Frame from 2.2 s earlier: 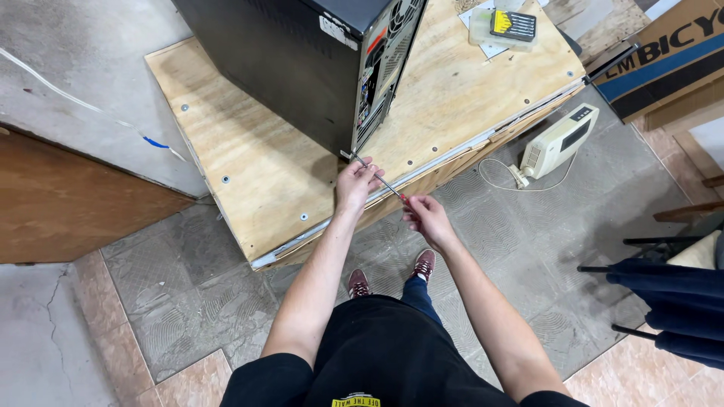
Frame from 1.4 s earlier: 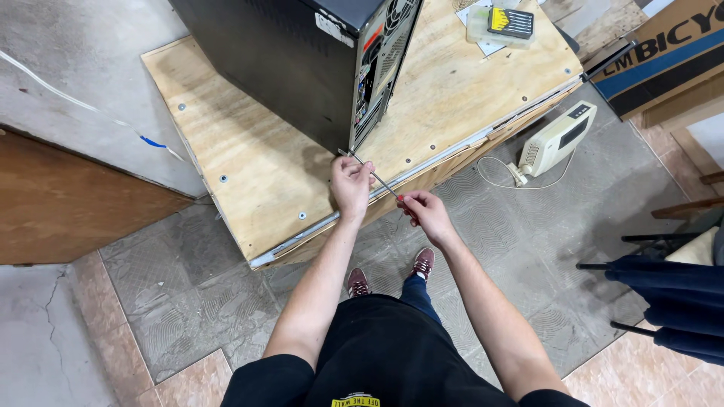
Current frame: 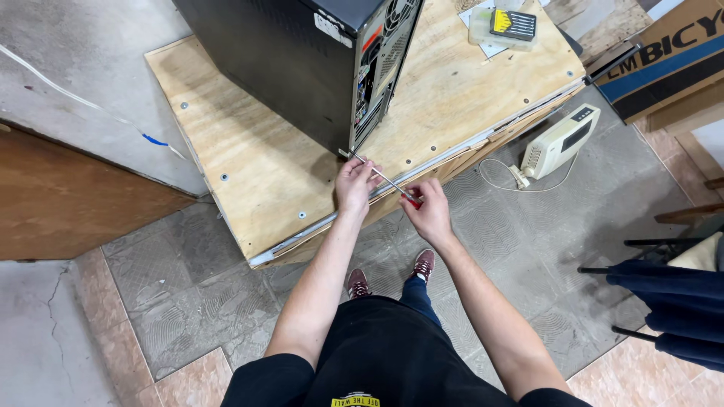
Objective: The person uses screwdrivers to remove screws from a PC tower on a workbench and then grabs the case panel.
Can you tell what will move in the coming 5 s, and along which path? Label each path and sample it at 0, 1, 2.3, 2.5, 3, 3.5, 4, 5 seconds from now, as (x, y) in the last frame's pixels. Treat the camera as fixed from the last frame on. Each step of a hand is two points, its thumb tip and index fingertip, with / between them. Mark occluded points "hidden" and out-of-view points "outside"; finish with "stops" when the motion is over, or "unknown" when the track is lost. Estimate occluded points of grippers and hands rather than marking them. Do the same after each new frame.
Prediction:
long red-handled screwdriver: (393, 184) (396, 182) (386, 189) (384, 196) (396, 184) (424, 131) (439, 95) (424, 92)
left hand: (371, 161)/(364, 157) (369, 157)/(366, 151) (368, 167)/(366, 167) (365, 171)/(364, 164) (402, 188)/(405, 179) (420, 141)/(426, 131) (440, 99)/(438, 96) (428, 95)/(425, 103)
right hand: (404, 198)/(408, 187) (411, 193)/(414, 184) (394, 205)/(394, 189) (396, 203)/(394, 200) (393, 213)/(399, 202) (448, 159)/(446, 154) (517, 65)/(513, 63) outside

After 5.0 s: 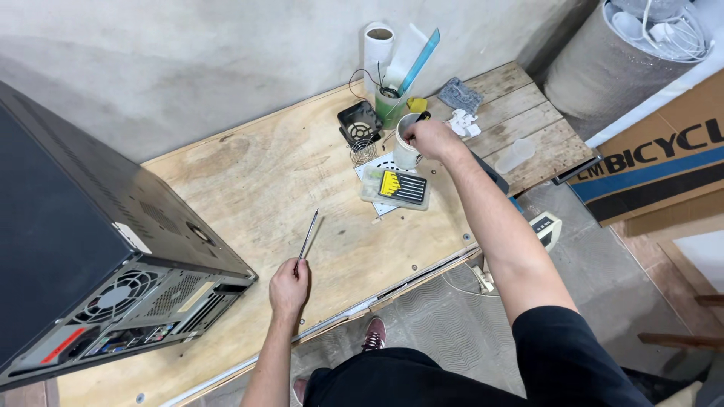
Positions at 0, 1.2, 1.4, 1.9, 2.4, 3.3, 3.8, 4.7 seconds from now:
long red-handled screwdriver: (301, 254) (198, 390) (193, 404) outside (202, 397) stops
small green-handled screwdriver: hidden (241, 310) (235, 313) (222, 311) (216, 311) stops
left hand: (303, 260)/(303, 265) outside/(205, 399) outside outside outside/(206, 403) stops
right hand: (409, 141)/(405, 142) (251, 301)/(248, 301) (241, 311)/(237, 306) (231, 314)/(222, 307) (222, 310)/(213, 305) stops

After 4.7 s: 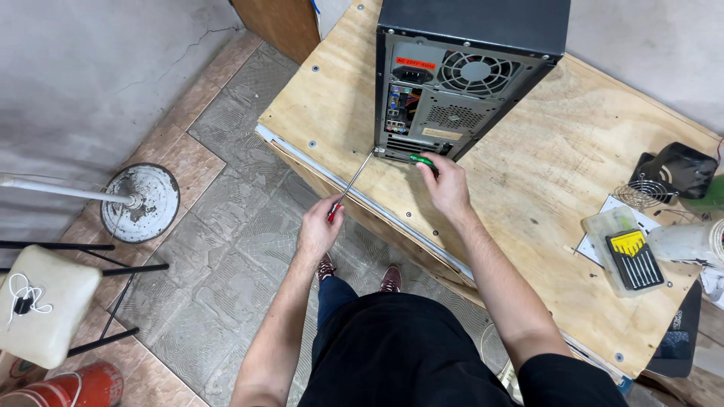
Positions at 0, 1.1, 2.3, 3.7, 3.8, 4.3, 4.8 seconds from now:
small green-handled screwdriver: (415, 158) (411, 157) (402, 149) stops
right hand: (419, 163)/(419, 153) (413, 160)/(411, 151) (399, 154)/(401, 143) (403, 156)/(402, 147) stops

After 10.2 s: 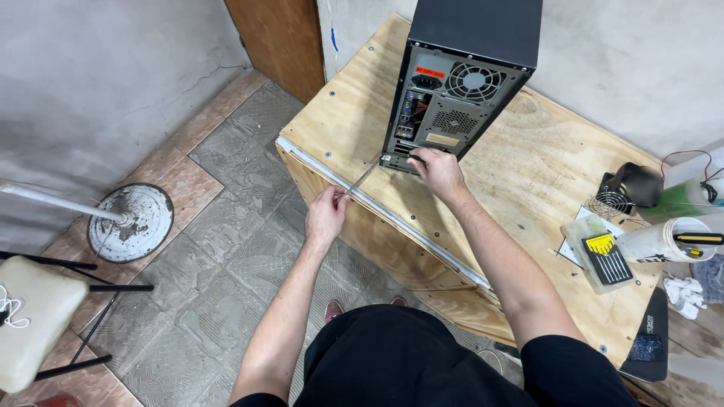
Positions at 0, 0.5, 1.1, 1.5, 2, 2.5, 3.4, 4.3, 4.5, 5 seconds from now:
left hand: (348, 200)/(344, 195) (346, 199)/(344, 194) (353, 202)/(344, 195) (349, 206)/(349, 205) (359, 204)/(357, 204) stops

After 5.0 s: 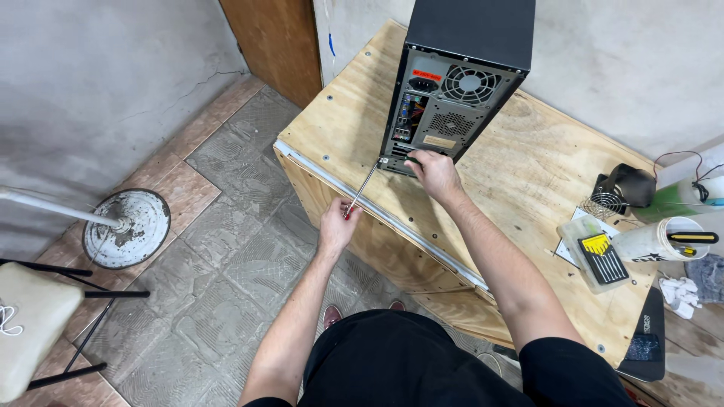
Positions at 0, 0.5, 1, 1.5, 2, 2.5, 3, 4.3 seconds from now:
long red-handled screwdriver: (358, 197) (357, 197) (358, 198) (357, 198) (357, 199) (358, 198) (356, 197) (313, 191)
small green-handled screwdriver: (409, 158) (410, 158) (409, 158) (409, 158) (409, 158) (409, 158) (411, 159) (425, 186)
left hand: (356, 207)/(352, 204) (361, 215)/(351, 206) (362, 213)/(352, 203) (359, 213)/(352, 202) (358, 214)/(352, 207) (358, 213)/(352, 208) (347, 206)/(353, 209) (323, 208)/(321, 209)
right hand: (407, 162)/(407, 156) (408, 162)/(407, 155) (408, 162)/(408, 155) (407, 162)/(407, 155) (407, 163)/(407, 156) (407, 162)/(407, 156) (408, 163)/(408, 156) (375, 164)/(376, 169)

